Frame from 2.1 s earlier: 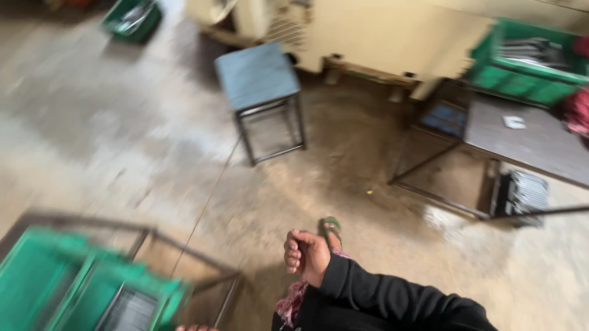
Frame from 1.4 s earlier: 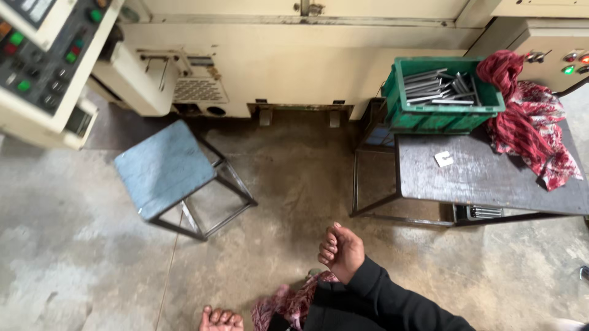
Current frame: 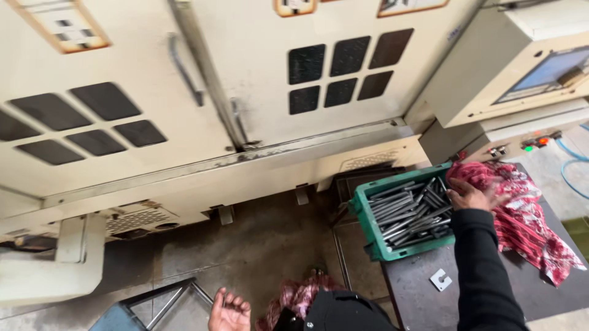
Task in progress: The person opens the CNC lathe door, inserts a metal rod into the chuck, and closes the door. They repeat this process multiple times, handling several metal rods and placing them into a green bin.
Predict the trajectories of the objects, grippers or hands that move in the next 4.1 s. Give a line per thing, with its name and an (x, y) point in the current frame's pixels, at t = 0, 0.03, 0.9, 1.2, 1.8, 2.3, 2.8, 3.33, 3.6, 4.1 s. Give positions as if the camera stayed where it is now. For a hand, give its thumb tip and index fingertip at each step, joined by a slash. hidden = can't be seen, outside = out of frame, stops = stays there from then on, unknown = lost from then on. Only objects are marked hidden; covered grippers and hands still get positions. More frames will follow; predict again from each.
red striped rag: (492, 200) (490, 195) (342, 219) (319, 224) (340, 235) (349, 202) (337, 176) (345, 199) (457, 175) (487, 187)
left hand: (217, 292)/(222, 287) (222, 288)/(227, 282) (308, 209)/(318, 208) (319, 219)/(321, 201) (358, 247)/(359, 237) (377, 220)/(371, 225) (322, 203)/(338, 187) (320, 201)/(345, 191) (317, 206)/(348, 198) (299, 209)/(317, 209)
right hand: (456, 187)/(461, 177) (460, 185)/(463, 177) (333, 236)/(334, 219) (327, 241)/(329, 205) (349, 243)/(331, 224) (357, 204)/(343, 199) (333, 184)/(337, 169) (341, 207)/(342, 190) (438, 174)/(452, 169) (392, 219)/(389, 197)

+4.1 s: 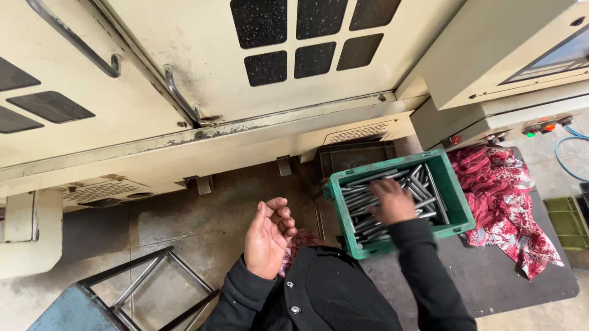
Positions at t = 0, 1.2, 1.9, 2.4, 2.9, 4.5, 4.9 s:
red striped rag: (475, 184) (475, 184) (467, 170) (335, 190) (340, 187) (516, 181) (477, 167)
short steel rod: hidden (281, 234) (278, 212) (315, 245) (272, 209) (232, 208) (266, 211)
short steel rod: hidden (291, 235) (287, 210) (284, 210) (280, 211) (248, 201) (280, 207)
left hand: (261, 205)/(282, 205) (281, 212)/(289, 211) (265, 201)/(276, 190) (312, 210)/(327, 222) (278, 205)/(283, 193) (222, 196)/(231, 191) (268, 199)/(274, 192)
right hand: (371, 209)/(369, 185) (427, 178)/(427, 172) (469, 183)/(491, 169) (314, 200)/(310, 193) (360, 170)/(328, 168) (493, 183)/(517, 176) (329, 188)/(299, 185)

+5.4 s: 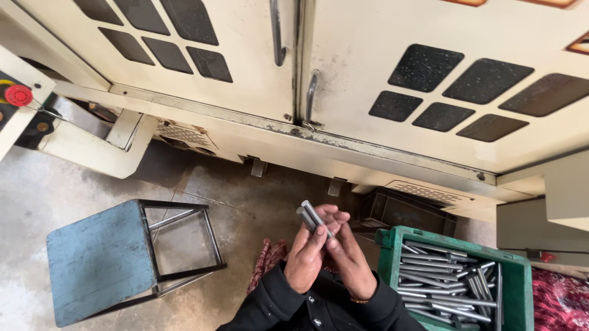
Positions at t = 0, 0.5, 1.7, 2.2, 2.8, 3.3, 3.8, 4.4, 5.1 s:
short steel rod: (309, 223) (273, 231) (216, 122) (287, 74) (242, 74) (173, 51) (127, 35) (119, 36) (117, 37)
short steel rod: (318, 221) (289, 231) (292, 176) (320, 101) (342, 105) (359, 102) (360, 102) (362, 101) (357, 100)
cream sliding lathe door with windows: (170, 23) (170, 23) (170, 23) (170, 23) outside outside outside outside outside
left hand: (319, 224)/(333, 209) (259, 206)/(272, 223) (233, 125)/(249, 138) (297, 72)/(305, 82) (255, 70)/(257, 75) (182, 36)/(190, 48) (132, 17)/(143, 31) (120, 14)/(133, 29) (118, 14)/(130, 29)
right hand: (332, 238)/(331, 213) (292, 249)/(295, 244) (280, 175)/(265, 175) (315, 79)/(320, 84) (337, 86)/(342, 91) (353, 86)/(358, 91) (355, 84)/(360, 89) (356, 83)/(363, 87) (353, 82)/(358, 88)

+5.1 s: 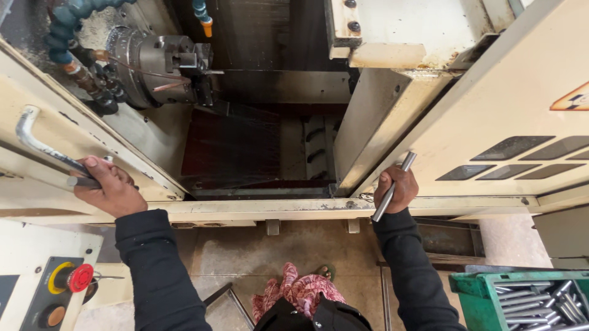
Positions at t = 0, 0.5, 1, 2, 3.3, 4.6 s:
cream sliding lathe door with windows: (46, 124) (62, 141) (53, 129) (46, 131) (52, 132) (74, 148)
left hand: (87, 158)/(104, 166) (82, 156)/(97, 164) (86, 154)/(101, 162) (83, 156)/(99, 164) (87, 155)/(95, 159) (79, 158)/(83, 159)
right hand: (385, 170)/(387, 171) (380, 169)/(382, 171) (381, 167)/(383, 170) (380, 168)/(383, 170) (374, 168)/(379, 170) (368, 166)/(374, 169)

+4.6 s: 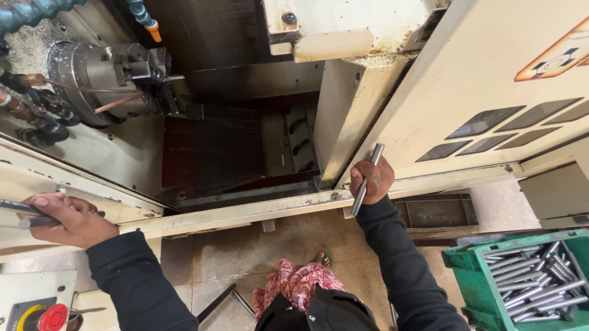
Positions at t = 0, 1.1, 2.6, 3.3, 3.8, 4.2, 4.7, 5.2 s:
cream sliding lathe door with windows: (37, 184) (27, 180) (10, 174) (5, 171) (7, 172) (36, 178) (44, 177) (50, 179)
left hand: (41, 197)/(48, 195) (39, 196)/(56, 196) (10, 196)/(40, 190) (13, 193)/(44, 188) (14, 194)/(43, 188) (23, 199)/(47, 195) (27, 200)/(45, 198) (22, 197)/(46, 196)
right hand: (351, 163)/(358, 165) (351, 162)/(357, 164) (353, 162)/(360, 164) (355, 160)/(361, 161) (356, 161)/(364, 162) (359, 162)/(365, 162) (365, 159)/(369, 160) (364, 160)/(368, 162)

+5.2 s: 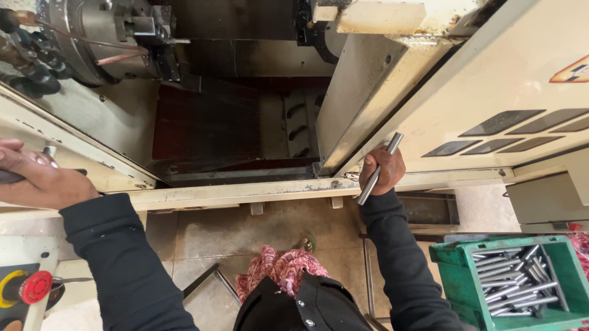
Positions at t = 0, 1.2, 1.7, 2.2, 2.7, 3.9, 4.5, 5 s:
cream sliding lathe door with windows: (32, 136) (27, 135) (7, 127) (2, 123) (4, 123) outside outside outside
left hand: (0, 153)/(26, 154) outside/(14, 153) outside/(22, 149) outside/(17, 143) outside/(6, 137) outside/(25, 150) outside/(27, 149) outside/(30, 148)

